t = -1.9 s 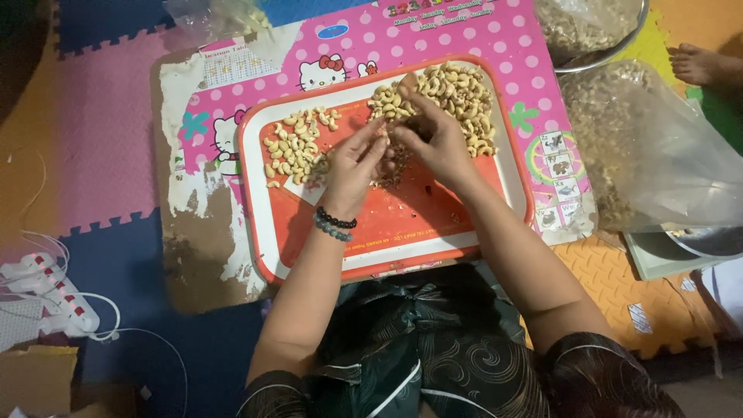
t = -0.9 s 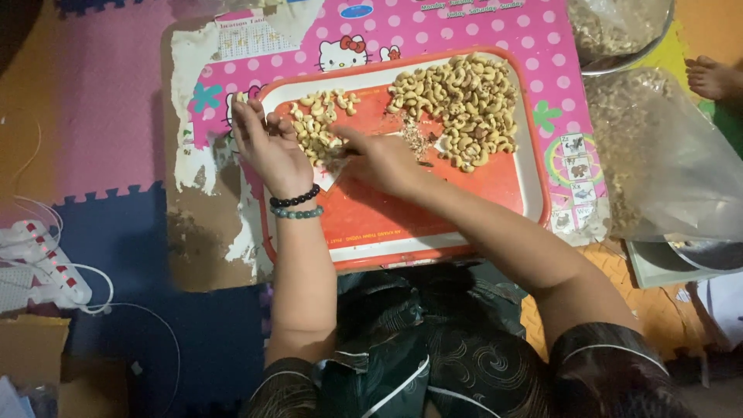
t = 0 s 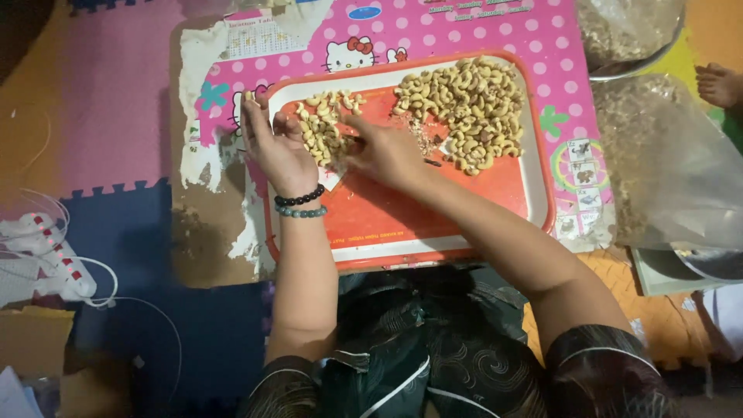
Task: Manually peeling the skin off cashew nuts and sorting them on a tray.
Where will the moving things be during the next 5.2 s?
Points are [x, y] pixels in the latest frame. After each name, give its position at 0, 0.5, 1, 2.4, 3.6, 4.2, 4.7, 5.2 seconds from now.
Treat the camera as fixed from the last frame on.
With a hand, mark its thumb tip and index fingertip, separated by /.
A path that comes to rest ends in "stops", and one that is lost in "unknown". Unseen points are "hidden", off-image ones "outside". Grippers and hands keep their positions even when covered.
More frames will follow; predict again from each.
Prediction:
small peeling knife: [401, 153] hidden hidden [427, 125] stops
cashew nut: [248, 95] [243, 93] [277, 86] [399, 115] [398, 118] stops
left hand: [244, 101]/[242, 92] [239, 107]/[241, 88] [278, 91]/[275, 79] [399, 122]/[392, 115] stops
right hand: [352, 161]/[344, 120] [407, 104]/[412, 50] [334, 114]/[322, 76] [413, 126]/[404, 111] stops

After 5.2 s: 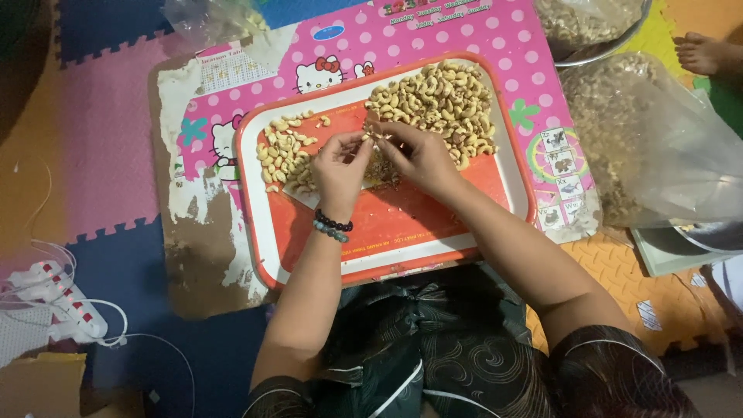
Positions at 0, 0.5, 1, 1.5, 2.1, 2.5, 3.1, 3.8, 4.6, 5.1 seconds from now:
left hand: [370, 141]/[361, 133] [372, 139]/[366, 129] [355, 133]/[358, 121] [367, 138]/[364, 122] [368, 141]/[368, 135] [364, 138]/[371, 134] [366, 135]/[365, 125] [364, 135]/[373, 142] stops

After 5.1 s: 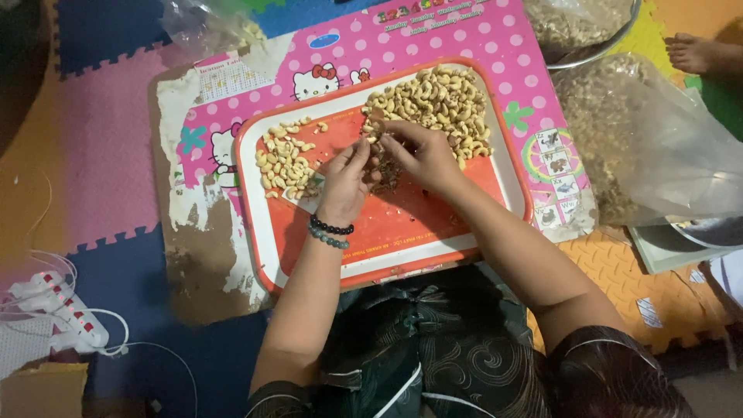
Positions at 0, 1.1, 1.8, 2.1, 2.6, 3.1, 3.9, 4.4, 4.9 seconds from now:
small peeling knife: [395, 138] [412, 122] [399, 127] [393, 130] [393, 134] [397, 138] [395, 141] [399, 146] [403, 147]
cashew nut: hidden hidden [379, 139] [377, 139] [365, 130] [373, 133] stops
left hand: [367, 137]/[376, 148] [380, 142]/[372, 133] [379, 145]/[379, 137] [379, 144]/[378, 139] [366, 135]/[361, 123] [372, 139]/[366, 124] [375, 142]/[368, 129] stops
right hand: [384, 140]/[378, 127] [403, 126]/[403, 92] [380, 141]/[387, 89] [383, 134]/[384, 96] [383, 140]/[377, 117] [382, 141]/[376, 124] [384, 146]/[377, 131] [385, 148]/[377, 134] [393, 140]/[381, 139]

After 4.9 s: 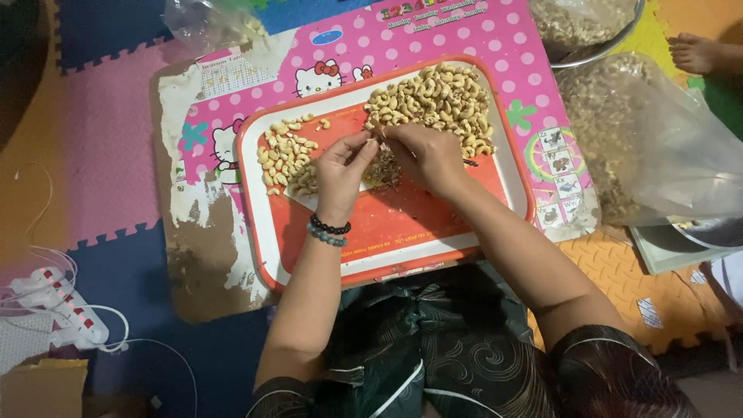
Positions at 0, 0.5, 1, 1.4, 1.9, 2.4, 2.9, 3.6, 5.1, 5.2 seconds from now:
small peeling knife: [406, 146] [396, 135] [397, 136] [413, 143] [395, 138] [396, 139] [402, 144] [405, 145] [391, 138] [391, 138]
left hand: [377, 143]/[370, 133] [366, 136]/[367, 124] [372, 137]/[368, 128] [375, 137]/[373, 136] [364, 133]/[367, 129] [380, 146]/[369, 126] [381, 149]/[374, 136] [379, 150]/[371, 136] [362, 137]/[360, 127] [361, 135]/[359, 125]
right hand: [396, 139]/[384, 138] [386, 137]/[379, 120] [385, 140]/[380, 121] [396, 135]/[383, 132] [382, 144]/[376, 126] [385, 147]/[377, 126] [391, 144]/[381, 137] [388, 148]/[381, 133] stops

